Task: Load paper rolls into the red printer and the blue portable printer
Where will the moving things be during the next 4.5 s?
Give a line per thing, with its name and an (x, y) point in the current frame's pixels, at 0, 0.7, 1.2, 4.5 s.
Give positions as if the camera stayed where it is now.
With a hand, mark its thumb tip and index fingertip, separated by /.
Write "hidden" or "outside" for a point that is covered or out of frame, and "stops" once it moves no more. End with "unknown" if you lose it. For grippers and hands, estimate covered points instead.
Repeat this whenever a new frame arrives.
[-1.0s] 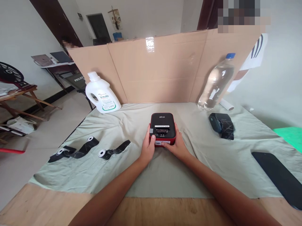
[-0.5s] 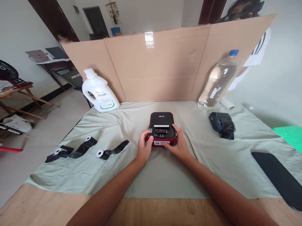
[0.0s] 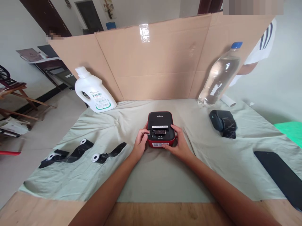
left hand: (147, 134)/(149, 134) (146, 136)/(149, 132) (148, 126)/(150, 123) (144, 124)/(143, 123)

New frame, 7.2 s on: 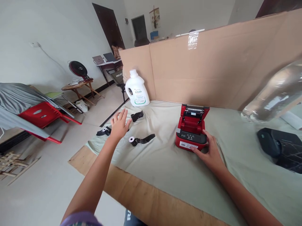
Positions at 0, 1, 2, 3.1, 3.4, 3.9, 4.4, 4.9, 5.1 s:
black paper roll with white end: (134, 141) (192, 125) (198, 113) hidden hidden hidden hidden hidden hidden
left hand: (131, 120)/(128, 113) (189, 130)/(191, 129) (196, 133)/(187, 112) (196, 139)/(191, 130) (196, 137)/(192, 129) (196, 142)/(201, 137) (195, 142)/(201, 138) (185, 131)/(189, 132) (142, 107)/(142, 106)
right hand: (193, 146)/(203, 130) (191, 132)/(191, 127) (205, 113)/(202, 116) (196, 126)/(196, 124) (204, 116)/(209, 116) (208, 123)/(208, 122) (212, 115)/(211, 109) (204, 129)/(206, 117) (204, 130)/(204, 117)

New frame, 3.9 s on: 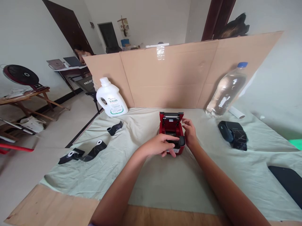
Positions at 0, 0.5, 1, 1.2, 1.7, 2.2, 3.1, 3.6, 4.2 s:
thin black paper roll: (114, 129) (114, 129) (114, 129) (113, 129) (112, 128) (100, 152) stops
left hand: (177, 146)/(180, 139) (176, 147)/(180, 140) (165, 138)/(169, 137) (119, 117)/(119, 117) (112, 130)/(109, 127) (99, 157)/(96, 153) (162, 133)/(162, 127) (162, 133)/(161, 127) (161, 135)/(163, 130)
right hand: (184, 125)/(183, 123) (186, 117)/(184, 112) (181, 131)/(181, 119) (181, 131)/(180, 119) (181, 130)/(179, 119) (181, 131)/(178, 120) (181, 132)/(179, 121) (182, 132)/(179, 121) (180, 146)/(181, 131)

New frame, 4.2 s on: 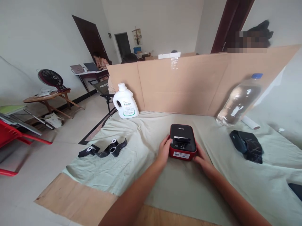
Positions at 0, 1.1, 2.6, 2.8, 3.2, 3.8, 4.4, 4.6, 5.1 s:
red and black printer: (183, 141) (129, 122) stops
blue portable printer: (246, 144) (246, 144) (178, 140) (177, 143) (177, 147) stops
left hand: (171, 138)/(173, 134) (120, 117)/(123, 117) (206, 220)/(217, 202) (204, 223)/(216, 202) (197, 215)/(209, 217) (171, 143)/(169, 145) (170, 142)/(169, 144) (169, 143)/(168, 144) (170, 142)/(172, 137)
right hand: (190, 151)/(191, 136) (134, 131)/(139, 121) (172, 146)/(185, 140) (170, 147)/(184, 140) (175, 145)/(188, 139) (187, 144)/(183, 138) stops

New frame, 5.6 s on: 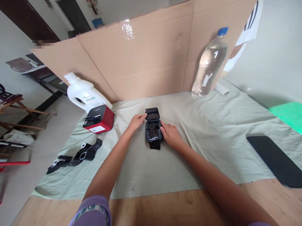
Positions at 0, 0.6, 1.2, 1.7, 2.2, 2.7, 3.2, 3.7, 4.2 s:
thin black paper roll: (87, 155) (87, 155) (87, 155) (87, 155) (87, 155) (80, 154) (143, 123) (153, 125) (153, 126)
black paper roll with white end: (153, 127) (155, 125) (103, 145) (99, 155) (104, 154) stops
left hand: (147, 114)/(144, 122) (152, 127)/(152, 125) (109, 148)/(107, 150) (106, 155)/(101, 152) (102, 160)/(96, 154) (87, 153)/(84, 151) (142, 124)/(143, 120) (151, 124)/(153, 121) (155, 140)/(157, 132)
right hand: (161, 127)/(159, 122) (161, 127)/(159, 122) (161, 127)/(159, 121) (161, 128)/(159, 121) (161, 127)/(159, 121) (161, 127)/(159, 122) (161, 128)/(159, 122) (162, 128)/(159, 123) (160, 124)/(160, 116)

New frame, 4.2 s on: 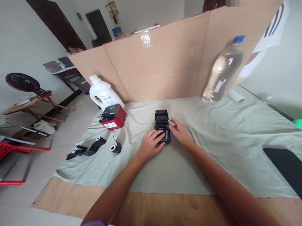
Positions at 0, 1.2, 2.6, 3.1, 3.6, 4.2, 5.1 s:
red and black printer: (113, 117) (113, 117) (113, 117) (113, 117) (115, 116) (162, 125) (160, 127)
blue portable printer: (162, 127) (162, 131) (233, 118) (228, 118) stops
left hand: (163, 141)/(165, 133) (163, 143)/(160, 128) (225, 132)/(227, 121) (101, 117)/(96, 113) (104, 118)/(108, 116) (154, 136)/(149, 123) (153, 140)/(148, 126)
right hand: (169, 125)/(169, 118) (166, 128)/(166, 117) (245, 108)/(237, 109) (152, 122)/(150, 114) unknown

